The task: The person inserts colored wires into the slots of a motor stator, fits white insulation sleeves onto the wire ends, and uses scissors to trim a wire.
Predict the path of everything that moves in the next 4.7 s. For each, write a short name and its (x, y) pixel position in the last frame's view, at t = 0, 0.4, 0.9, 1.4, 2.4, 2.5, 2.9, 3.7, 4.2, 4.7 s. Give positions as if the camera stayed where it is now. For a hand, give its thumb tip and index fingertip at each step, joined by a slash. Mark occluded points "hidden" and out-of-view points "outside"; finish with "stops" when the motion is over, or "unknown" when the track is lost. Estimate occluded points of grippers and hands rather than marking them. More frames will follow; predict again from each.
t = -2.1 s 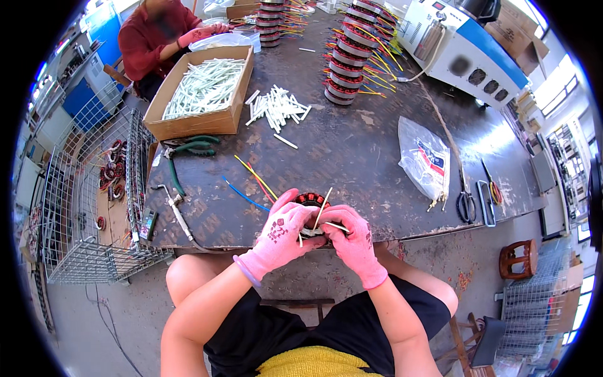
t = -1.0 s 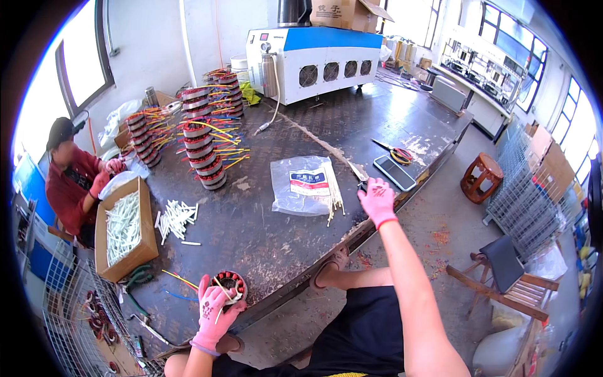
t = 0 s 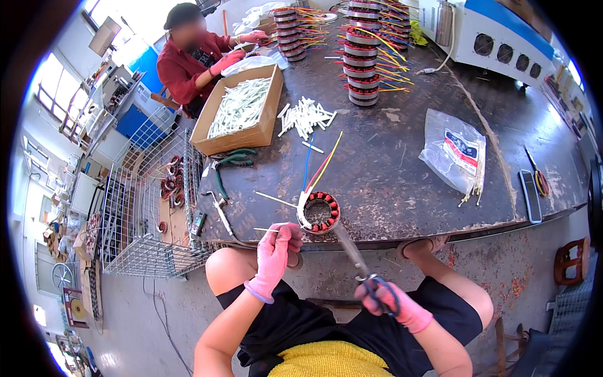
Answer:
large black-handled scissors: (365, 273) (336, 271) (332, 272) (328, 277) (317, 264) (317, 265) (308, 265) (301, 265) (503, 175) (497, 190)
thin cream cable-tie ends: (271, 230) (270, 233) (264, 227) (266, 218) (265, 225) (261, 223) (260, 204) (258, 207) (269, 209) (139, 237)
left hand: (287, 229)/(296, 228) (285, 232)/(296, 233) (279, 224)/(291, 225) (284, 216)/(290, 217) (277, 220)/(286, 223) (274, 218)/(283, 221) (280, 199)/(289, 204) (271, 200)/(285, 206) (270, 198)/(280, 195) (146, 212)/(154, 199)
right hand: (376, 289)/(362, 294) (345, 281)/(339, 296) (340, 288)/(337, 294) (340, 284)/(323, 299) (319, 269)/(315, 285) (319, 272)/(314, 287) (319, 272)/(300, 287) (310, 274)/(300, 287) (497, 196)/(502, 201) (444, 231)/(447, 219)

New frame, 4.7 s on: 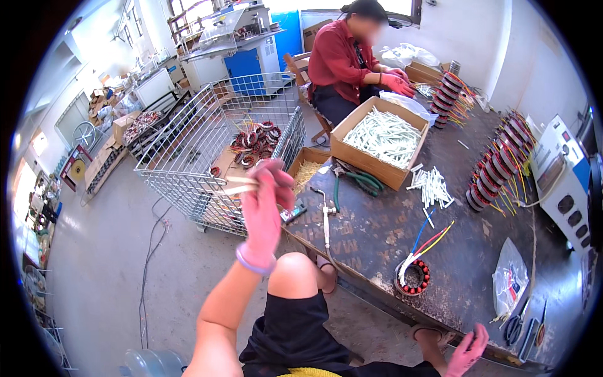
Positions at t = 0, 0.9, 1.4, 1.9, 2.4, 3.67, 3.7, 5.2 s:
red-wound stator with white-sleeved leads: (412, 277) (414, 276) (266, 159) (248, 178) hidden hidden hidden hidden
stack of wired stators: (490, 184) (490, 184) (490, 184) (490, 184) (490, 184) (482, 176) (481, 175) (483, 217)
red-wound stator with red, yellow and blue leads: (504, 161) (504, 161) (504, 161) (504, 161) (504, 161) (498, 156) (497, 156) (496, 183)
left hand: (271, 171)/(284, 163) (399, 278)/(403, 275) (273, 177)/(269, 165) (264, 174)/(259, 169) (420, 254)/(422, 222) (462, 163)/(462, 167) (462, 163)/(462, 167) (425, 238)/(426, 218)
right hand: (472, 333)/(478, 325) (443, 274)/(444, 267) (443, 281)/(444, 275) (436, 283)/(441, 277) (490, 229)/(493, 223) (477, 174)/(491, 187) (478, 175)/(491, 186) (506, 182)/(508, 194)

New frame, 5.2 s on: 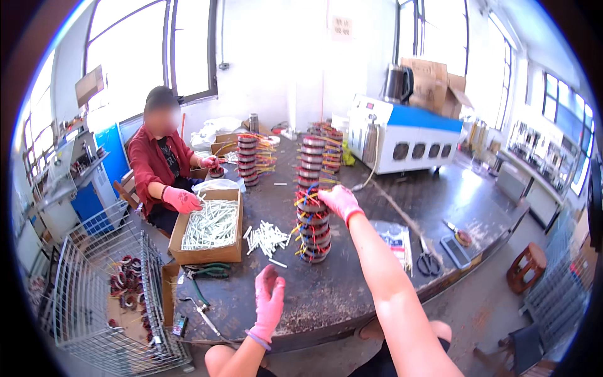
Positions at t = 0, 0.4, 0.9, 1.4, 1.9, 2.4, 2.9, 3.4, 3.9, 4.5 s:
red-wound stator with red, yellow and blue leads: (312, 200) (295, 298) (281, 319) (281, 319) (281, 319) (281, 314) (282, 308) (283, 312) (286, 312) (289, 312)
left hand: (282, 280)/(273, 266) (201, 269)/(193, 260) (243, 270)/(236, 258) (243, 272)/(236, 261) (223, 269)/(216, 257) (228, 278)/(215, 269) (291, 327)/(287, 319) (287, 325)/(285, 319) (293, 325)/(288, 318) (304, 330)/(295, 319)
right hand: (320, 193)/(331, 197) (301, 287)/(302, 280) (313, 277)/(330, 260) (308, 257)/(328, 230) (289, 307)/(297, 303) (281, 309)/(279, 311) (288, 305)/(285, 301) (293, 309)/(291, 305) (293, 313)/(290, 310) (297, 312)/(299, 309)

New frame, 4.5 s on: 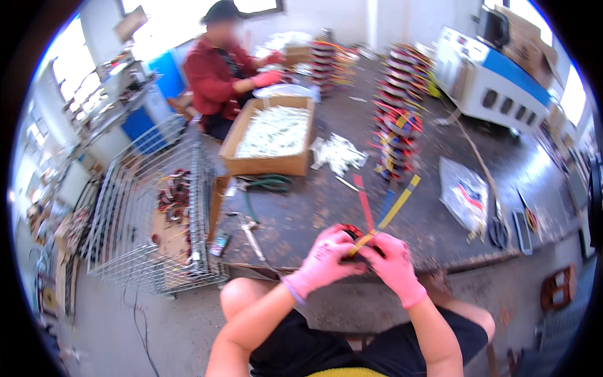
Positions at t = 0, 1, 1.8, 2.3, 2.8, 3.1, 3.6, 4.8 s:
red-wound stator with red, yellow and blue leads: (351, 245) (352, 244) (347, 243) (352, 250) (351, 252) (353, 249) (356, 249) (368, 238)
white insulation sleeve: hidden hidden hidden hidden hidden hidden (387, 208) (411, 219)
small bunch of white insulation sleeves: hidden hidden hidden hidden hidden (291, 124) (394, 225) (419, 220)
left hand: (362, 271)/(356, 255) (374, 265)/(372, 252) (367, 263)/(372, 250) (370, 270)/(373, 255) (367, 272)/(373, 254) (368, 267)/(370, 252) (368, 254)/(374, 250) (384, 226)/(390, 223)
right hand: (362, 249)/(364, 245) (378, 252)/(374, 239) (412, 211)/(406, 200) (292, 137)/(291, 132) (282, 144)/(284, 136) (282, 133)/(286, 127) (387, 227)/(398, 196) (407, 214)/(409, 219)

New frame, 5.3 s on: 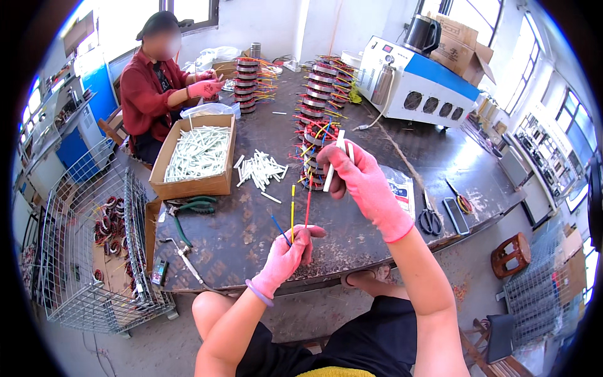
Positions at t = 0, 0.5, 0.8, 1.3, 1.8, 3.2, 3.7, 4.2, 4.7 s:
white insulation sleeve: (334, 160) (333, 152) (333, 152) (329, 170) (336, 173) (306, 202) (313, 200) (303, 241) hidden
small bunch of white insulation sleeves: (351, 154) (348, 146) (348, 146) (340, 172) (349, 177) (366, 221) (335, 214) (310, 251) (306, 248)
left hand: (306, 230)/(320, 233) (305, 229)/(319, 236) (306, 229)/(319, 236) (309, 228)/(320, 236) (306, 229)/(317, 233) (305, 230)/(314, 225) (308, 238)/(314, 237) (307, 225)/(312, 214) (319, 221)/(324, 219)
right hand: (333, 148)/(320, 162) (327, 144)/(324, 153) (327, 143)/(323, 157) (316, 175)/(322, 178) (328, 177)/(323, 177) (352, 207)/(341, 210) (314, 215)/(305, 213) (299, 251)/(303, 243) (299, 251)/(304, 243)

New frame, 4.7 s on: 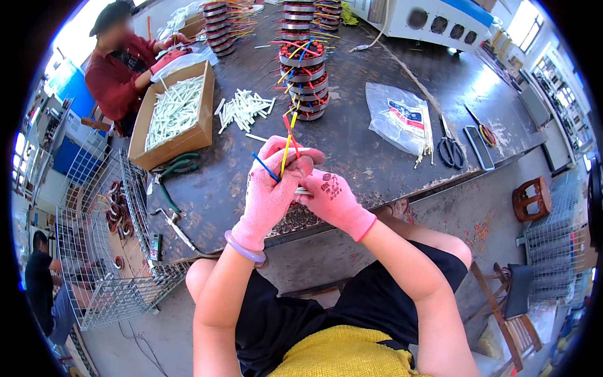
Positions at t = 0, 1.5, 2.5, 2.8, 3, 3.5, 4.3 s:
red-wound stator with red, yellow and blue leads: (290, 188) (277, 194) (278, 192) (279, 191) (276, 190) stops
small bunch of white insulation sleeves: (302, 191) (355, 185) (378, 142) (384, 127) (379, 118) (373, 128) (388, 99)
left hand: (304, 160)/(313, 156) (301, 207)/(297, 177) (311, 197)/(311, 189) (313, 196)/(308, 182) (314, 200)/(308, 183) (316, 198)/(309, 185) (312, 196)/(307, 189)
right hand: (294, 196)/(300, 186) (356, 157)/(329, 177) (352, 140)/(344, 135) (369, 117)/(362, 122) (364, 110)/(358, 117) (358, 119)/(347, 127) (358, 99)/(356, 98)

